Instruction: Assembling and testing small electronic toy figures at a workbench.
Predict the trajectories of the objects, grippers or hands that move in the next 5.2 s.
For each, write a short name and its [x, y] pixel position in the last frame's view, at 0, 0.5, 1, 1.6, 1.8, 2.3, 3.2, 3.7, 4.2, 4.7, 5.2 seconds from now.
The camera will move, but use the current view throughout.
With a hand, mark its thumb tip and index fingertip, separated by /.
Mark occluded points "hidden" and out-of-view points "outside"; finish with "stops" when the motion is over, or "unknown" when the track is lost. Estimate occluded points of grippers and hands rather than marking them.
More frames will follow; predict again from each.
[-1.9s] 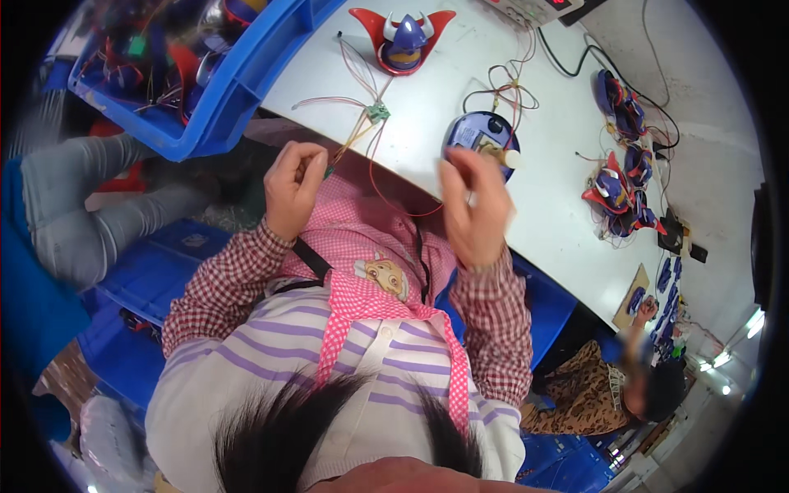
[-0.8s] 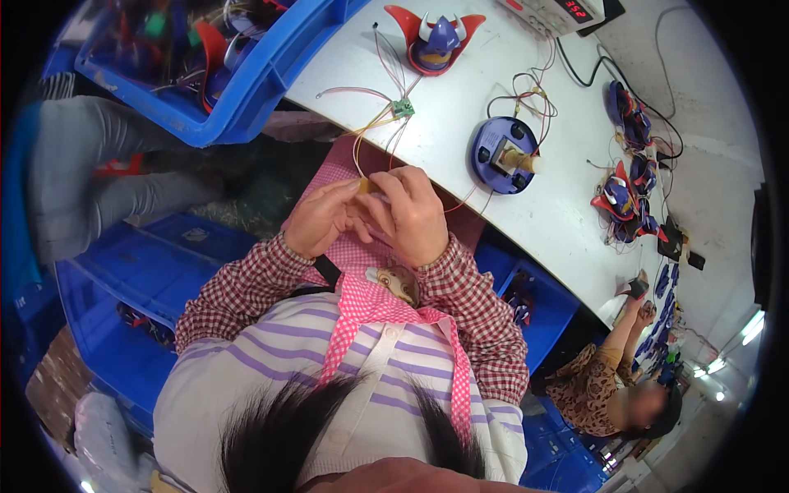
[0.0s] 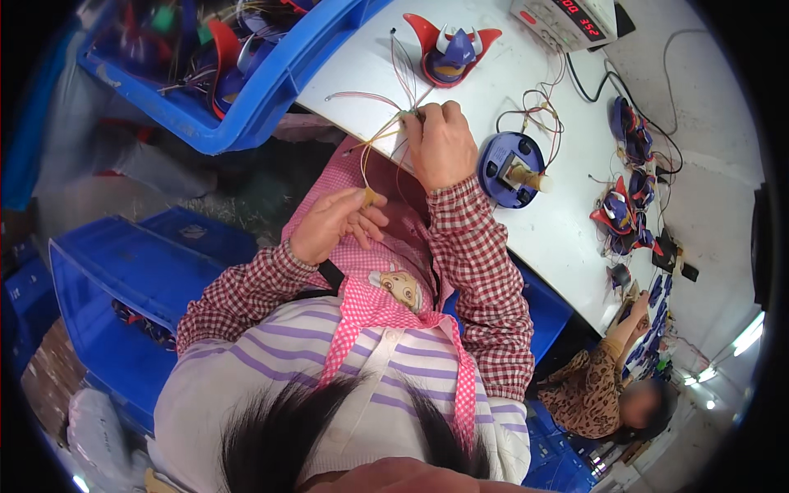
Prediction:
small green circuit board with wires: [413, 115] [414, 124] [416, 124] [444, 132] stops
small tan switch board: [369, 196] [365, 192] [365, 181] [376, 198] [379, 199] [392, 199] [416, 200] [410, 191] [416, 185] [403, 185] [387, 181]
left hand: [357, 188]/[381, 201] [353, 185]/[366, 193] [360, 169]/[360, 143] [371, 192]/[387, 190] [378, 195]/[393, 195] [396, 185]/[410, 190] [415, 192]/[416, 198] [403, 186]/[402, 196] [410, 178]/[407, 190] [395, 185]/[395, 178] [493, 201]/[509, 126]
right hand: [404, 116]/[425, 119] [420, 114]/[425, 116] [421, 116]/[424, 118] [402, 197]/[411, 175] [383, 217]/[388, 198] [404, 217]/[412, 187] [423, 217]/[432, 206] [415, 209]/[424, 201] [431, 203]/[442, 194] [422, 211]/[438, 196] [508, 171]/[531, 158]

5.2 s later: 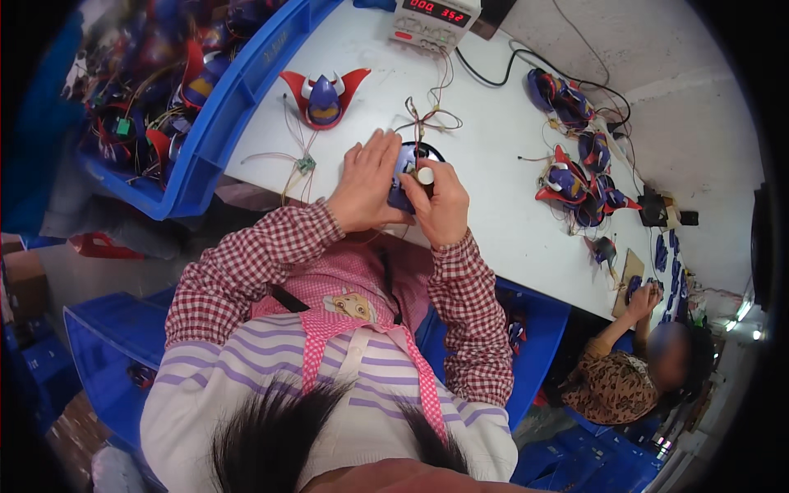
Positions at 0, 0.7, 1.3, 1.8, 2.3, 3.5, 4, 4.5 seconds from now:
purple horned toy head with red collar: [323, 99] [323, 99] [332, 96] [412, 151] [367, 139] hidden hidden hidden
round blue toy base: [409, 175] [420, 175] [420, 175] [416, 189] [393, 191] hidden hidden hidden
small green circuit board with wires: [304, 164] [304, 164] [309, 163] [326, 200] [357, 262] hidden hidden hidden
small tan switch board: [305, 219] [285, 218] [285, 218] hidden hidden hidden hidden hidden
wired test probe with cream handle: [422, 175] [491, 167] stops
left hand: [409, 212]/[396, 138] [313, 136]/[280, 105] [347, 115]/[315, 97] [406, 178]/[393, 137] [390, 178]/[378, 102] outside [228, 327]/[230, 332] [234, 318]/[232, 317]
right hand: [404, 179]/[424, 160] [491, 157]/[503, 155] [317, 166]/[328, 163] [445, 166]/[452, 158] [447, 144]/[459, 117] [405, 260]/[413, 249] [396, 290]/[403, 279] [392, 293]/[399, 285]

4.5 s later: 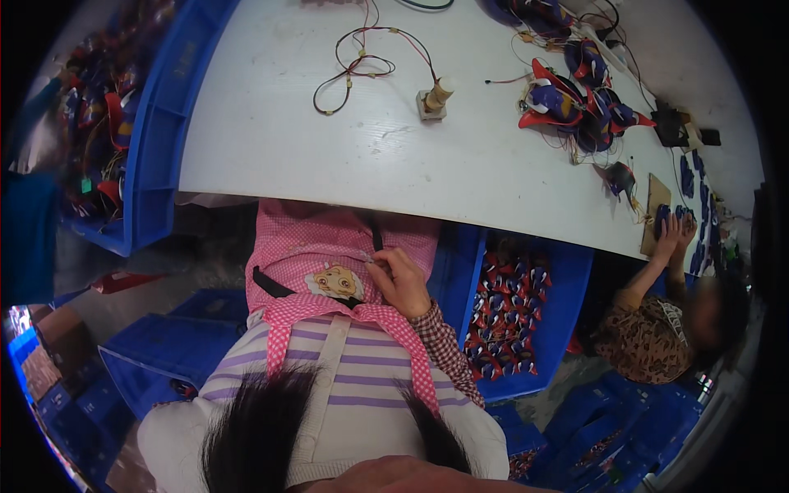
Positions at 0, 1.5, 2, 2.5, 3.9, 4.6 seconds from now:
purple horned toy head with red collar: [551, 100] [551, 100] [499, 83] [486, 205] [265, 95] [226, 82]
round blue toy base: hidden hidden hidden [506, 95] [356, 143] [345, 152]
left hand: [234, 319]/[234, 318] [509, 208]/[527, 184] [525, 117]/[542, 82] [494, 234]/[529, 189] [236, 73]/[244, 86] [250, 146]/[235, 127]
right hand: [369, 268]/[377, 257] [569, 128]/[572, 121] [559, 72]/[555, 62] [505, 74]/[487, 63] [365, 102]/[353, 93] [213, 41]/[224, 51]

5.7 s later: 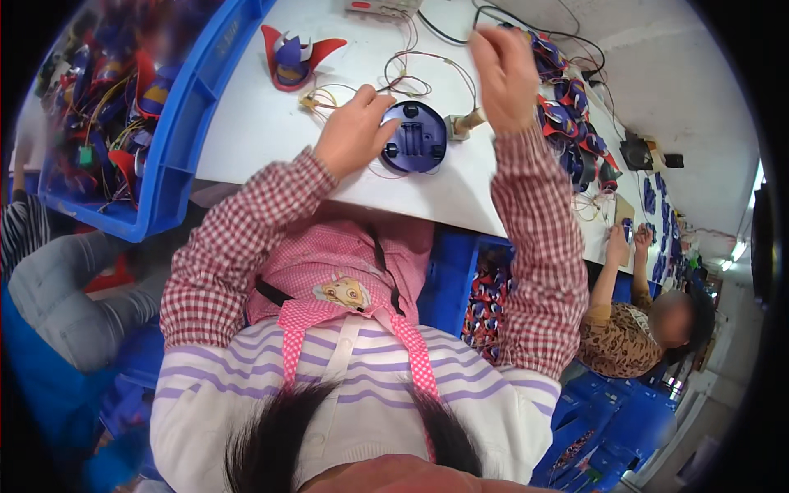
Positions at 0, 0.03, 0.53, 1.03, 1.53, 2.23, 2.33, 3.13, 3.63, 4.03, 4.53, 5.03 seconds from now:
wired test probe with cream handle: [465, 123] [465, 123] [474, 105] [419, 131] [410, 141] stops
small tan switch board: [310, 151] [310, 151] [310, 151] [310, 151] [310, 151] [310, 151] [324, 183] [330, 188] [340, 178] [336, 177] [322, 182] [298, 180]
left hand: [392, 129]/[387, 112] [396, 124]/[386, 108] [384, 108]/[376, 106] [387, 112]/[381, 111] [388, 116]/[382, 115] [292, 115]/[302, 90] [293, 119]/[301, 94] [312, 109]/[318, 86] [315, 105]/[312, 97] [315, 104]/[315, 94] [316, 170]/[325, 163] [291, 172]/[304, 164]
right hand: [417, 47]/[431, 25] [452, 64]/[465, 47] [466, 98]/[468, 94] [406, 138]/[423, 125] [403, 141]/[413, 134] [338, 214]/[346, 180] [324, 203]/[329, 171] [336, 188]/[338, 182] [344, 176]/[340, 172] [342, 174]/[340, 170] [328, 183]/[327, 177] [350, 153]/[351, 142]

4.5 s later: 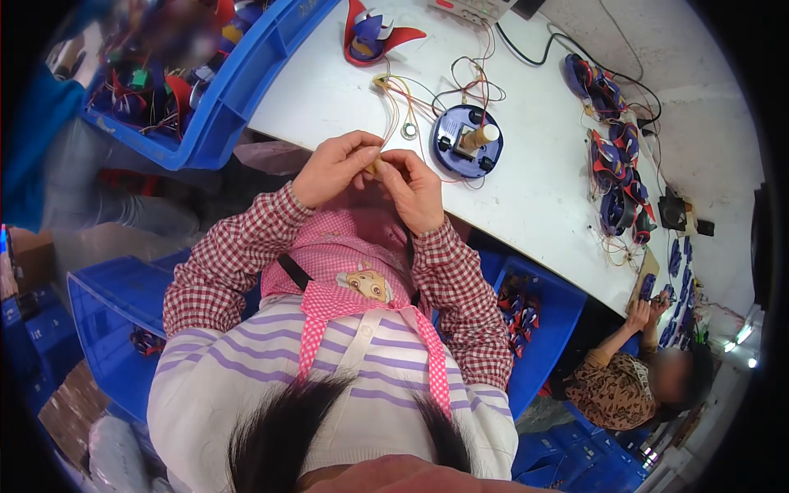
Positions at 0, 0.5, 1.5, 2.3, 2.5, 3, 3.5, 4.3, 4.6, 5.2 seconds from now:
small tan switch board: [374, 165] [346, 155] [383, 141] [396, 146] stops
left hand: [373, 149]/[382, 146] [347, 145]/[362, 142] [380, 140]/[385, 127] [378, 94]/[375, 86] [379, 97]/[377, 89] [380, 98]/[378, 86] [383, 120]/[373, 120] [391, 142]/[390, 157] [394, 147]/[391, 160] [395, 98]/[385, 85]
right hand: [382, 165]/[380, 160] [407, 143]/[411, 133] [394, 143]/[393, 142] [399, 147]/[396, 150] [400, 146]/[397, 148] stops

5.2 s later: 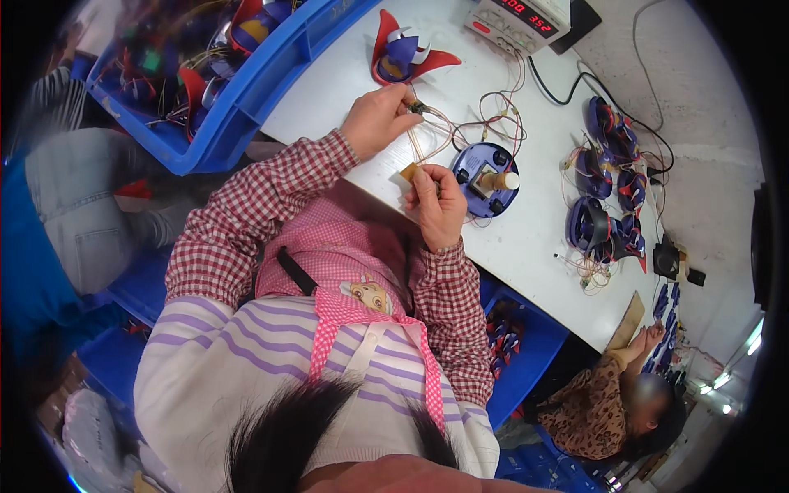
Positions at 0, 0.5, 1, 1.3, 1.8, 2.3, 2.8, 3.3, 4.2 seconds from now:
left hand: [417, 120]/[409, 104] [425, 120]/[413, 113] [429, 122]/[417, 113] [427, 123]/[419, 110] [414, 165]/[411, 164] [409, 162]/[408, 164] [412, 165]/[419, 162] [414, 165]/[419, 164] [407, 162]/[414, 160]
right hand: [420, 174]/[416, 172] [422, 175]/[419, 172] [426, 173]/[425, 173] [425, 172]/[424, 172] [428, 171]/[424, 163] [422, 189]/[426, 172] [427, 183]/[434, 166] [426, 187]/[432, 175] [418, 180]/[423, 174]

